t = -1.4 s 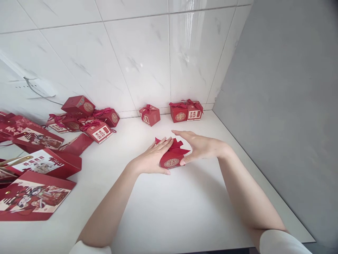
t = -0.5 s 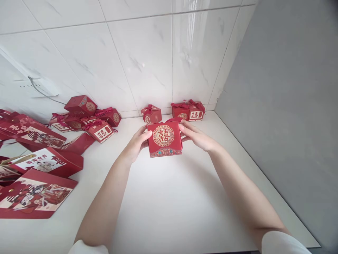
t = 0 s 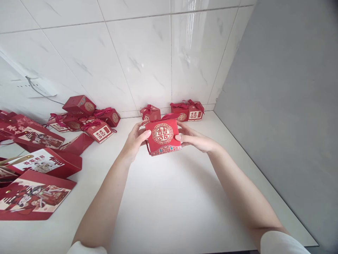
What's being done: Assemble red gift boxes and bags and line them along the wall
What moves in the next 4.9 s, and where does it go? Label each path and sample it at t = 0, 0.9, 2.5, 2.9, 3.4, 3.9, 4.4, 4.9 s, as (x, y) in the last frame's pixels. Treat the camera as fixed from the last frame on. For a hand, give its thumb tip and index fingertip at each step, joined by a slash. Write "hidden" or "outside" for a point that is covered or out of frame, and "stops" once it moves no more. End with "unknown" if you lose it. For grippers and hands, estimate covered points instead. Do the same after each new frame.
red hexagonal gift box with bow and gold medallion: (163, 137) (171, 131) (152, 174) stops
red gift bag with cartoon couple print: (34, 195) (34, 195) (126, 121) (140, 107) (154, 111) stops
red gift bag with white illustrated flap: (46, 163) (46, 163) (122, 141) (139, 128) (148, 124) (139, 120) (142, 112) (142, 112)
red gift bag with white flap and gold handle: hidden (73, 141) (73, 141) (73, 141) (73, 141) (73, 141) (73, 141) (106, 137)
left hand: (150, 130)/(149, 122) (153, 135)/(151, 134) (118, 123)/(113, 121) (138, 112)/(133, 110) (145, 124)/(142, 122) (137, 115)/(135, 113) (95, 124)/(77, 117) (99, 134)/(94, 133)
right hand: (175, 137)/(171, 120) (183, 133)/(174, 118) (178, 146)/(171, 142) (178, 141)/(172, 138) stops

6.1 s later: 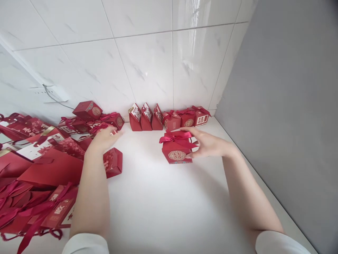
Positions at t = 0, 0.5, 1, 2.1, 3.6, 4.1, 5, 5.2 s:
red hexagonal gift box with bow and gold medallion: (177, 147) (191, 139) (195, 141) (194, 137) (173, 216) (158, 218) (161, 210) (160, 209)
red gift bag with floral print: (112, 162) (114, 158) (138, 154) (125, 122) (115, 119) stops
red gift box with white double-happiness label: (61, 212) (61, 212) (61, 212) (61, 212) (61, 212) (126, 174) (177, 143) (190, 135)
red gift box with gold medallion and cord handle: hidden hidden hidden hidden hidden hidden (160, 137) (172, 131)
left hand: (125, 132)/(119, 132) (130, 149)/(123, 141) (165, 166)/(169, 157) (128, 129)/(116, 129) (164, 234)/(173, 164) (147, 233)/(169, 181) (152, 237)/(167, 168) (154, 220)/(164, 164)
right hand: (190, 157)/(179, 129) (203, 152)/(196, 116) (207, 154)/(198, 119) (206, 149)/(199, 114) unknown

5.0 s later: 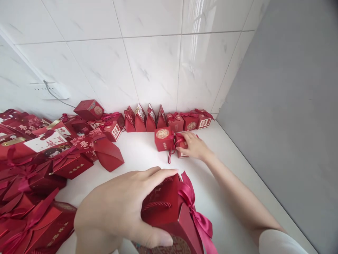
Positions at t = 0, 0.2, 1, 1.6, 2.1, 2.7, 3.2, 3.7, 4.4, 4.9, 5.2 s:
red hexagonal gift box with bow and gold medallion: (174, 215) (172, 214) (195, 160) (203, 159) (205, 156) (205, 157) (210, 159) (210, 160) (217, 158) (220, 156) (219, 154)
red gift box with white double-happiness label: (182, 145) (194, 138) (202, 132) stops
red gift box with gold medallion and cord handle: (164, 138) (175, 133) stops
plain red gift bag: (109, 154) (109, 154) (109, 154) (123, 142) (116, 131) stops
red gift bag with floral print: (86, 145) (86, 145) (86, 145) (86, 145) (112, 147) (130, 148) (131, 131) stops
red gift box with bow and gold lettering: (48, 227) (48, 227) (48, 227) (48, 227) (48, 227) (48, 227) (48, 227) (70, 213) (151, 144) (146, 135) (146, 135)
red gift box with bow and gold lettering: hidden hidden hidden hidden hidden hidden hidden (92, 191) (92, 191) (92, 191) (107, 187)
left hand: (170, 245)/(178, 171) (170, 226)/(175, 167) (122, 130)/(106, 123) (121, 139)/(120, 140) unknown
right hand: (178, 148)/(179, 134) (188, 139)/(193, 127) (202, 172)/(193, 133) (211, 170)/(202, 132) (216, 168)/(207, 130) (215, 168)/(204, 131) (221, 171)/(208, 133) (221, 174)/(207, 134) (228, 171)/(215, 130) (231, 169)/(219, 129) (231, 168)/(217, 129)

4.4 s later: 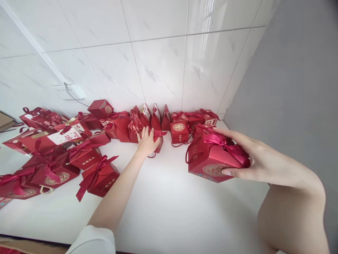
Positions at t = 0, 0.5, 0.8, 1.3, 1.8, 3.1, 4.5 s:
red hexagonal gift box with bow and gold medallion: (214, 157) (217, 156) (217, 153) (220, 155) (220, 162) (176, 155) (177, 155)
red gift box with bow and gold lettering: (154, 141) (147, 133) stops
red gift box with bow and gold lettering: (101, 177) (101, 177) (112, 178) (161, 145) (164, 132) stops
left hand: (159, 138)/(153, 129) (132, 137)/(125, 131) (114, 178)/(103, 163) (168, 150)/(167, 133) (161, 133)/(158, 120) (178, 165)/(161, 140) (170, 158)/(169, 155)
right hand: (225, 170)/(214, 130) (228, 169)/(218, 128) (228, 167)/(217, 129) (233, 169)/(222, 127) (229, 173)/(216, 134) (180, 162)/(176, 136) (180, 164)/(185, 146)

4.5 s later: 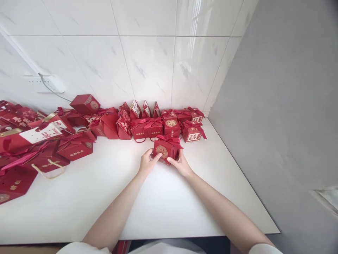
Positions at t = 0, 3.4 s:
right hand: (169, 158)/(173, 142) (171, 163)/(172, 151)

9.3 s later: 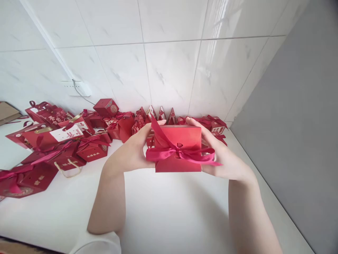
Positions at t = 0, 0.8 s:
red hexagonal gift box with bow and gold medallion: (178, 148) (182, 142)
left hand: (167, 162)/(165, 120) (169, 164)/(172, 132)
right hand: (194, 163)/(192, 120) (193, 164)/(187, 131)

